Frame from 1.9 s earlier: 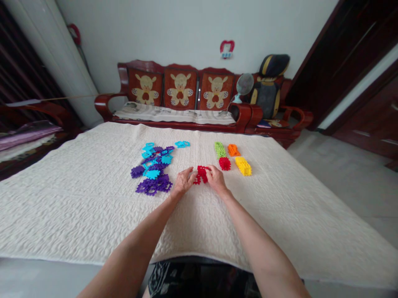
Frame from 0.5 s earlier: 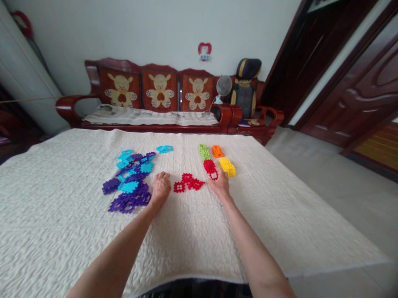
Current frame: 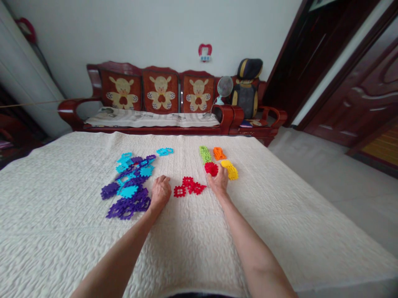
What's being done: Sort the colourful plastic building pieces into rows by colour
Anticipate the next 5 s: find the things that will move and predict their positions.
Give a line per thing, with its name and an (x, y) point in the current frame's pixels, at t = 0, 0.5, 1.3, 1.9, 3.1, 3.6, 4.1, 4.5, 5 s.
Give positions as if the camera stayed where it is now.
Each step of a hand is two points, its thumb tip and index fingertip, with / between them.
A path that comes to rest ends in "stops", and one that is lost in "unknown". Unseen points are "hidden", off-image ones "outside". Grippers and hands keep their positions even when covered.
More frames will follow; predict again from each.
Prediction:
red square frame piece: hidden hidden (191, 185) (197, 192) (218, 191) (218, 181) (212, 171) stops
right hand: (210, 173)/(216, 164) (209, 174)/(216, 165) (189, 186)/(190, 180) (194, 180)/(192, 178) (225, 194)/(220, 190) (215, 185)/(216, 175) (209, 174)/(215, 166) (208, 174)/(215, 167) (198, 193)/(198, 181)

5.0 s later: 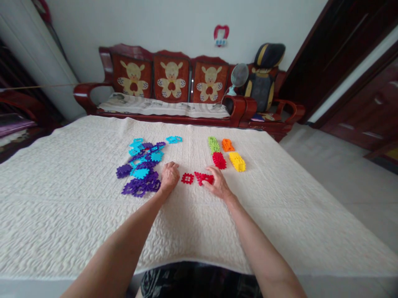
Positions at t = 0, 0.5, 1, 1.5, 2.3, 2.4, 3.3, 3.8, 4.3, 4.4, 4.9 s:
red square window piece: (187, 178) (187, 178) (188, 177) (217, 178) (221, 163) (221, 163) (221, 163) hidden hidden hidden hidden
red toothed building piece: (208, 179) (201, 171) (205, 172) (205, 172) (205, 172) (205, 172) (206, 173) (208, 175) (208, 175) (209, 174) (223, 164)
right hand: (205, 181)/(206, 169) (199, 174)/(197, 164) (194, 178)/(187, 176) (222, 173)/(223, 170) (218, 166)/(225, 158) (217, 166)/(224, 158) (207, 177)/(204, 173) (212, 172)/(212, 167) (205, 178)/(209, 173) (208, 176)/(211, 170) (219, 167)/(225, 159)

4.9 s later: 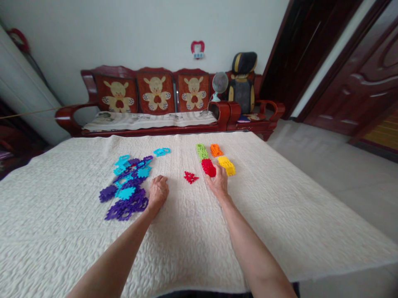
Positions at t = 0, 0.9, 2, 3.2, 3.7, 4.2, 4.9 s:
red triangle piece: (192, 179) (190, 178) (199, 184) (211, 176) stops
red triangle piece: (188, 175) (188, 175) (188, 175) (188, 175) (186, 181) (186, 187) (185, 197)
right hand: (207, 174)/(212, 165) (188, 183)/(188, 174) (201, 188)/(195, 179) (215, 176)/(210, 169) (191, 184)/(189, 178) (194, 186)/(190, 188) (196, 196)/(188, 192)

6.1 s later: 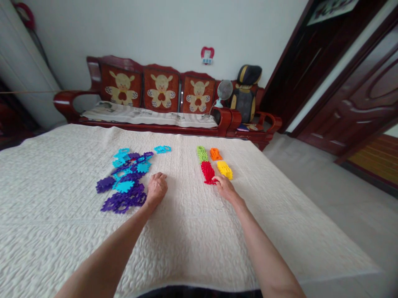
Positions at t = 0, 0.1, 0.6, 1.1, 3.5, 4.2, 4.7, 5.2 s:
bunch of light blue pieces: (121, 156) (121, 156) (121, 156) (121, 156) (127, 154) (125, 154) (134, 147) (151, 152)
left hand: (163, 180)/(167, 178) (163, 180)/(167, 178) (163, 180)/(167, 178) (163, 180)/(167, 178) (130, 161)/(129, 152) (126, 157)/(127, 155) (135, 146)/(133, 151) (152, 153)/(150, 155)
right hand: (218, 183)/(211, 180) (218, 183)/(211, 180) (216, 181)/(214, 174) (211, 184)/(208, 182) (184, 172)/(181, 171) stops

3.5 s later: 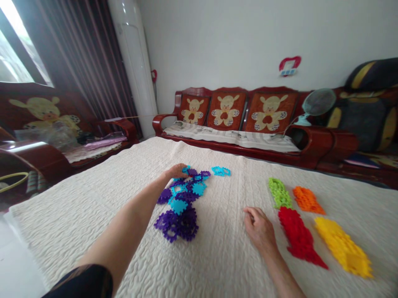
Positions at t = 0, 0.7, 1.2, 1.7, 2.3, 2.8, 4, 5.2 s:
bunch of light blue pieces: (186, 170) (185, 170) (195, 166) (212, 176) (232, 190) (232, 196) stops
left hand: (187, 177)/(188, 167) (184, 172)/(186, 170) (195, 164)/(192, 168) (210, 175)/(207, 176) (233, 180)/(230, 179) (210, 178)/(207, 171) (193, 172)/(192, 169) (199, 182)/(204, 177)
right hand: (248, 215)/(244, 211) (248, 215)/(243, 211) (248, 214)/(243, 210) (249, 214)/(243, 210) (261, 210)/(259, 203) (258, 210)/(254, 204) (255, 209)/(251, 206) (254, 208)/(250, 206)

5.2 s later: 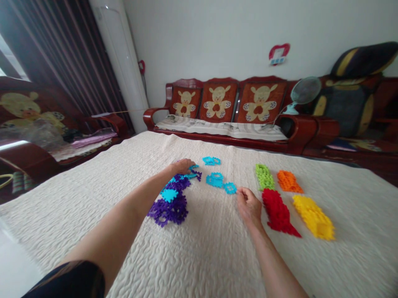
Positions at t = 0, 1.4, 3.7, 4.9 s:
light blue square piece: (188, 175) (208, 184) (208, 184) hidden
purple toothed piece: hidden hidden (197, 180) (205, 185)
left hand: (189, 172)/(195, 167) (218, 169)/(218, 165) (195, 173)/(194, 171) (205, 180)/(209, 182)
right hand: (239, 191)/(237, 190) (244, 191)/(240, 188) (244, 216)/(238, 210) (244, 215)/(238, 211)

